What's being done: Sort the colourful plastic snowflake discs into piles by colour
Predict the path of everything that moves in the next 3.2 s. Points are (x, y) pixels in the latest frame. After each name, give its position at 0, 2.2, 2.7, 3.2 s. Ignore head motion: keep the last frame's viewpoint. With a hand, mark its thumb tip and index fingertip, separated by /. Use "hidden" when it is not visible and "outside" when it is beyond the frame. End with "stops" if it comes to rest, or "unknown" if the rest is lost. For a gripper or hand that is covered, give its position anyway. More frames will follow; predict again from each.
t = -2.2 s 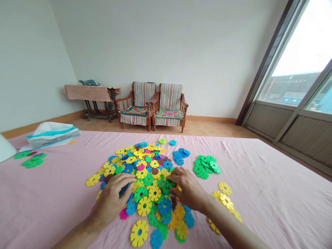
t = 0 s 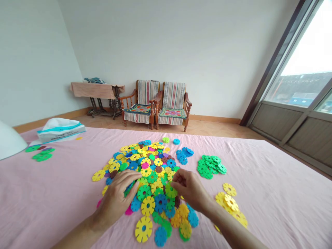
lime green snowflake disc: (171, 190) (166, 137) stops
left hand: (139, 182)/(143, 177) (167, 138)/(165, 135) (168, 136)/(166, 134) (143, 153)/(144, 153)

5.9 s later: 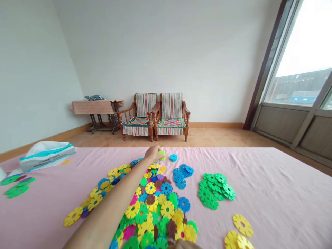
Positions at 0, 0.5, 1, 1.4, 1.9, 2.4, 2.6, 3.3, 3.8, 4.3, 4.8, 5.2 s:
green snowflake disc: hidden hidden hidden outside outside outside (177, 222) (213, 186) hidden hidden hidden hidden
blue snowflake disc: (184, 204) (184, 204) (184, 204) (184, 204) (184, 204) (184, 204) (184, 204) (184, 204) (185, 208) (182, 215) (187, 172) (184, 172)
left hand: (162, 153)/(161, 149) (163, 154)/(162, 150) (152, 163)/(152, 162) (133, 210)/(138, 208) (129, 217)/(136, 213) (128, 216)/(134, 213) (128, 215)/(134, 212) (128, 215)/(134, 213) (127, 215)/(133, 214) stops

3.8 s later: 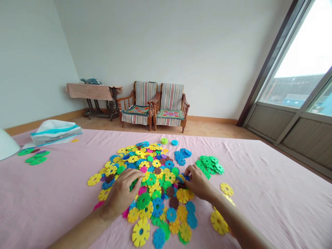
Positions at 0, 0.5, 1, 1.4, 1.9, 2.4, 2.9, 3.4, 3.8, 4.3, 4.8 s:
blue snowflake disc: (184, 178) (182, 181) (186, 153) (184, 153) hidden hidden hidden hidden hidden hidden hidden
blue snowflake disc: (170, 165) (170, 165) (170, 165) (169, 165) (181, 156) (179, 156) hidden hidden hidden hidden hidden
small green snowflake disc: (175, 172) (175, 172) (175, 172) (175, 172) (175, 172) (177, 173) (175, 179) (175, 176) (174, 174) hidden hidden
blue snowflake disc: hidden hidden hidden hidden hidden hidden (171, 181) (170, 184) (185, 156) (184, 154) hidden
right hand: (186, 180)/(185, 176) (186, 183)/(184, 181) (190, 154)/(187, 151) (169, 167)/(169, 162) (183, 154)/(181, 153) (178, 174)/(178, 170) (180, 183)/(178, 179) (174, 182)/(172, 184) (189, 155)/(186, 157) (168, 167)/(165, 160) (150, 174)/(153, 161)

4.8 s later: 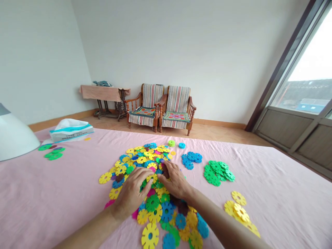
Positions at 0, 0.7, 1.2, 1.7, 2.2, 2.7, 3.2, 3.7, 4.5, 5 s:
yellow snowflake disc: hidden hidden hidden hidden (169, 196) (198, 179) (241, 210) hidden hidden hidden
right hand: (159, 176)/(161, 162) (191, 202)/(183, 188) (185, 198)/(172, 186) (178, 203)/(167, 186) (172, 200)/(167, 198) (199, 178)/(194, 180) (225, 190)/(224, 195) (160, 206)/(153, 198) (172, 198)/(170, 189) (166, 191)/(166, 186)

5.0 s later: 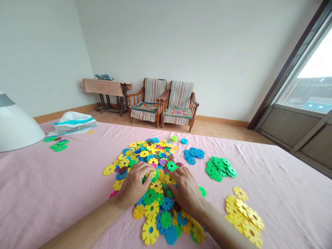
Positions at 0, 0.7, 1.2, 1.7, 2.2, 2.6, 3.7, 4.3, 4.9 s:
yellow snowflake disc: (171, 179) (237, 199) hidden hidden hidden hidden hidden hidden hidden
green snowflake disc: (172, 166) (172, 166) (172, 166) (172, 168) (227, 162) (225, 162) hidden hidden hidden
large green snowflake disc: hidden hidden hidden hidden hidden hidden (205, 178) (257, 211) (257, 211)
right hand: (169, 184)/(168, 179) (231, 188)/(235, 199) (191, 176)/(184, 174) (178, 169)/(172, 168) (232, 160)/(229, 159) (200, 166)/(199, 169) (203, 173)/(205, 177) (204, 196)/(199, 194) (171, 204)/(162, 200)

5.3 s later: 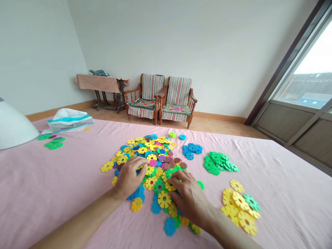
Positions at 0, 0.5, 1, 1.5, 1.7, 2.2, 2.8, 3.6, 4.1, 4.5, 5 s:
large green snowflake disc: (252, 202) (252, 202) (252, 202) (244, 175) (228, 164) hidden hidden hidden hidden hidden hidden
yellow snowflake disc: (171, 185) (201, 180) (238, 201) hidden hidden hidden hidden hidden hidden hidden hidden
large yellow snowflake disc: (164, 199) (164, 199) (164, 199) (164, 199) (164, 199) (164, 199) (167, 192) (237, 206) hidden hidden hidden
green snowflake disc: hidden (171, 175) (171, 175) (171, 175) (171, 175) (171, 175) (171, 175) (171, 175) (171, 176) (175, 176) (221, 158)
right hand: (171, 192)/(167, 188) (199, 175)/(194, 176) (255, 201)/(248, 192) (243, 176)/(241, 178) (228, 159)/(226, 157) (163, 214)/(159, 198) (168, 192)/(164, 194) (208, 184)/(205, 188) (170, 184)/(164, 169) (180, 173)/(177, 173) (228, 152)/(226, 151)

